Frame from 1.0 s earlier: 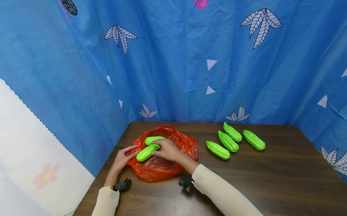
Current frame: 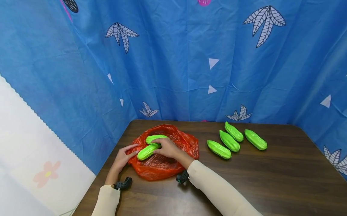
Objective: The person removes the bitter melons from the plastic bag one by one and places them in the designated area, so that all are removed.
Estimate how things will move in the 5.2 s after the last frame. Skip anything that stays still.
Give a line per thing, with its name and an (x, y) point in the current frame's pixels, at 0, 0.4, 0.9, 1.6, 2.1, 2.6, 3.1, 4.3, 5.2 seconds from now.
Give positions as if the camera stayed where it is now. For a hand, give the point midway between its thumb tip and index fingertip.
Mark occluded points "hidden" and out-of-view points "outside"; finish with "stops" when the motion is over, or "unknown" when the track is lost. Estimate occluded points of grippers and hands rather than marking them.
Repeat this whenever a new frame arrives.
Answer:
green bitter melon: (149, 151) (148, 151) (148, 152) (149, 153) (151, 153) (153, 152) (154, 151) (174, 154) (189, 157)
right hand: (150, 149) (151, 149) (151, 150) (152, 152) (154, 151) (156, 152) (158, 151) (178, 155) (195, 157)

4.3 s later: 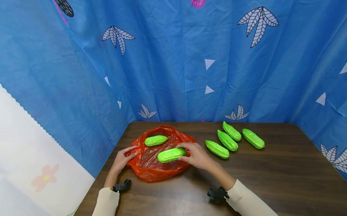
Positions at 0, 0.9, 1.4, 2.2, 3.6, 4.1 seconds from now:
green bitter melon: (172, 155) (187, 157) (197, 158) (211, 161) (227, 158) (233, 156)
right hand: (176, 155) (192, 157) (202, 158) (217, 162) (234, 158) (241, 156)

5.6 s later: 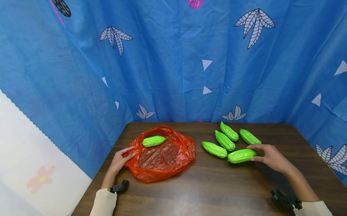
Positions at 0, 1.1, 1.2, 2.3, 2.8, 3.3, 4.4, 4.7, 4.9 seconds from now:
right hand: (250, 156) (249, 155) (249, 155) (250, 151) (243, 151) (226, 154) (187, 150) (177, 147) (171, 146)

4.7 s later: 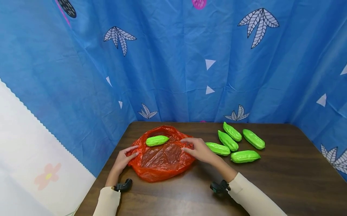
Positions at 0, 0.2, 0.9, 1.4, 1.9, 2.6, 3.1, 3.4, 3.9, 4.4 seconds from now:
right hand: (180, 147) (174, 145) (163, 140) (160, 138) (159, 138) (160, 140) (160, 138) (161, 138) stops

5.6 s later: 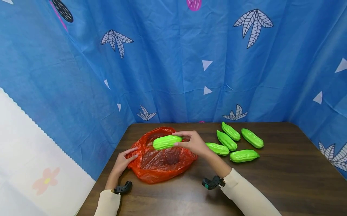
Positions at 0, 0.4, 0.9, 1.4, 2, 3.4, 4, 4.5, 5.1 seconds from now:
green bitter melon: (167, 142) (174, 141) (184, 141) (194, 140) (207, 138) (234, 141) (242, 139) (249, 138) (255, 138)
right hand: (173, 140) (180, 139) (191, 139) (201, 139) (216, 137) (244, 140) (252, 139) (258, 137) (266, 136)

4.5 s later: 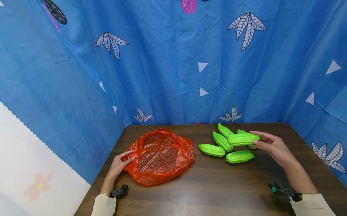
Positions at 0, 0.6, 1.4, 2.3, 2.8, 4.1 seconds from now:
green bitter melon: (244, 139) (251, 139) (259, 140) (262, 144) (262, 146) (256, 147)
right hand: (253, 138) (261, 137) (272, 139) (275, 143) (273, 146) (266, 149)

